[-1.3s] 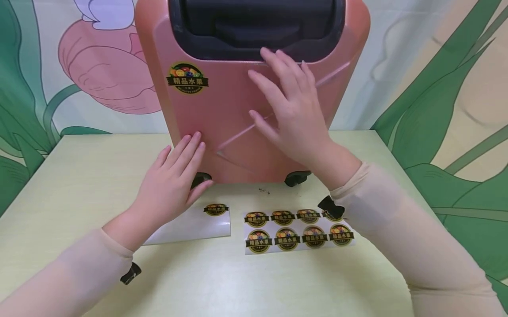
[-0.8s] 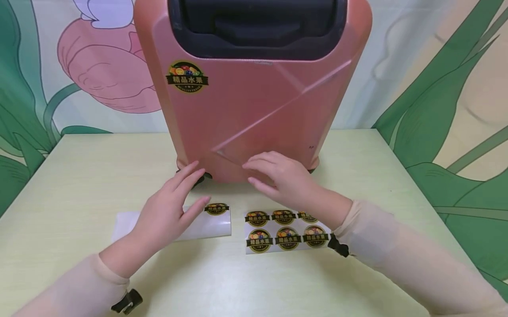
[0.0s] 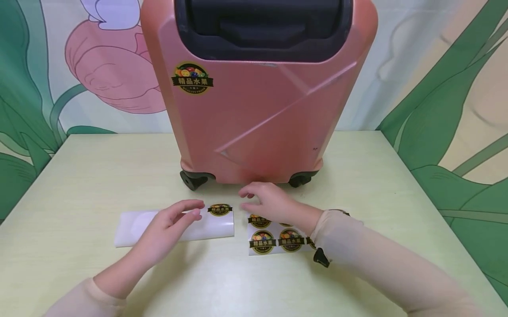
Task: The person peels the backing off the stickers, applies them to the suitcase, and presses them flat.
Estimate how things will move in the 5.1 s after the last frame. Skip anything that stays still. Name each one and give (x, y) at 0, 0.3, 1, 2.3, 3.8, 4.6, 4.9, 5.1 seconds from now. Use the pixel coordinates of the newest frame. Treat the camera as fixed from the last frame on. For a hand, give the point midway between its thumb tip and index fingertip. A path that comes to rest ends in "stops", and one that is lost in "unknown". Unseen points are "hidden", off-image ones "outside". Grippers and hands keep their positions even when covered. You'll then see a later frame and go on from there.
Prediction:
white glossy backing sheet: (176, 226) (176, 226) (175, 224) (173, 220) (155, 211) (154, 214) (159, 214) (160, 213)
left hand: (207, 203) (205, 208) (211, 221) (214, 215) (218, 219) (221, 218) (222, 222) (222, 224)
right hand: (241, 197) (235, 198) (226, 209) (220, 210) (218, 214) (221, 215) (223, 208) (225, 202)

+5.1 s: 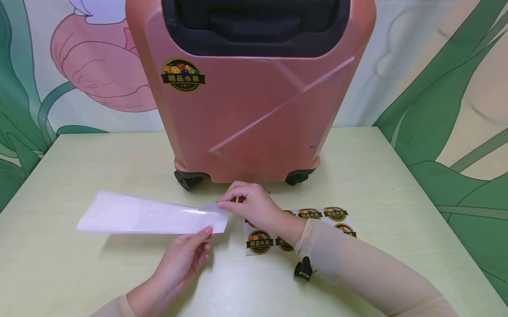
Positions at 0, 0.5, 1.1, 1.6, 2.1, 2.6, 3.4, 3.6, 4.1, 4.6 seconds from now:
round black and gold fruit sticker: (213, 208) (218, 195) (225, 195) (225, 197) (225, 192) (225, 186) (223, 183) stops
white glossy backing sheet: (152, 216) (152, 214) (168, 224) (160, 221) stops
left hand: (218, 225) (215, 227) (219, 220) (217, 200) (219, 193) (219, 191) (216, 188) stops
right hand: (221, 202) (227, 189) (232, 190) (233, 196) (233, 199) (234, 197) (239, 181) stops

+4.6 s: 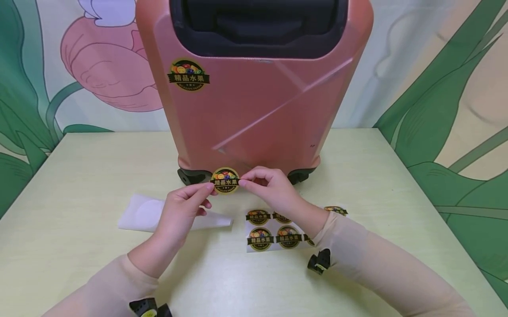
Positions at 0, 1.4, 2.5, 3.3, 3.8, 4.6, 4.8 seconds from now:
round black and gold fruit sticker: (225, 180) (233, 171) (235, 141) (245, 98) (247, 84) (246, 82) hidden
left hand: (219, 185) (209, 177) (203, 156) (223, 140) (233, 132) (242, 122) unknown
right hand: (241, 182) (249, 174) (252, 147) (261, 114) (263, 101) (262, 97) unknown

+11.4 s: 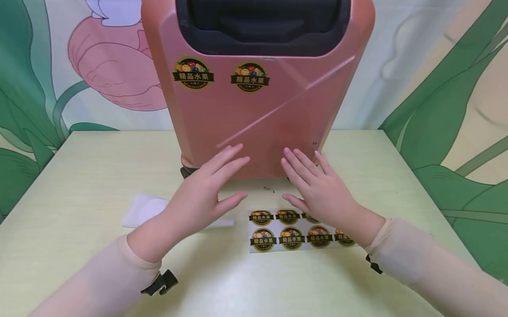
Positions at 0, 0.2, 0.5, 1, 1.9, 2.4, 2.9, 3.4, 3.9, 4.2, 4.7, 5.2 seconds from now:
sheet of fruit stickers: (303, 229) (303, 229) (303, 229) (303, 229) (303, 222) (304, 216) (307, 215) (306, 215) stops
round black and gold fruit sticker: (264, 240) (264, 240) (264, 240) (264, 240) (266, 230) (268, 219) (270, 213) (270, 212) (270, 209) stops

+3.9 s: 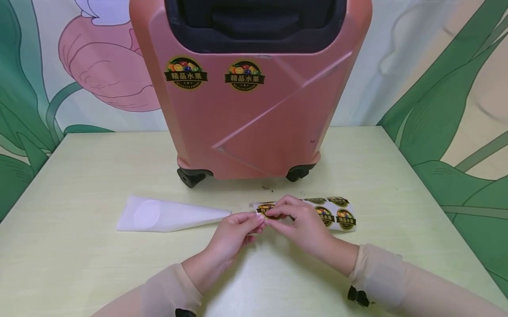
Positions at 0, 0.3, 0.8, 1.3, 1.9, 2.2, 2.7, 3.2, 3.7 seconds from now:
round black and gold fruit sticker: (268, 210) (268, 209) (268, 210) (267, 208) (267, 205) (268, 205) (271, 204) stops
left hand: (264, 212) (265, 213) (264, 214) (262, 216) (261, 217) (260, 218) (259, 219) (257, 222) (251, 221)
right hand: (264, 215) (265, 214) (264, 215) (266, 211) (270, 205) (271, 204) (274, 199) (279, 192) (278, 195)

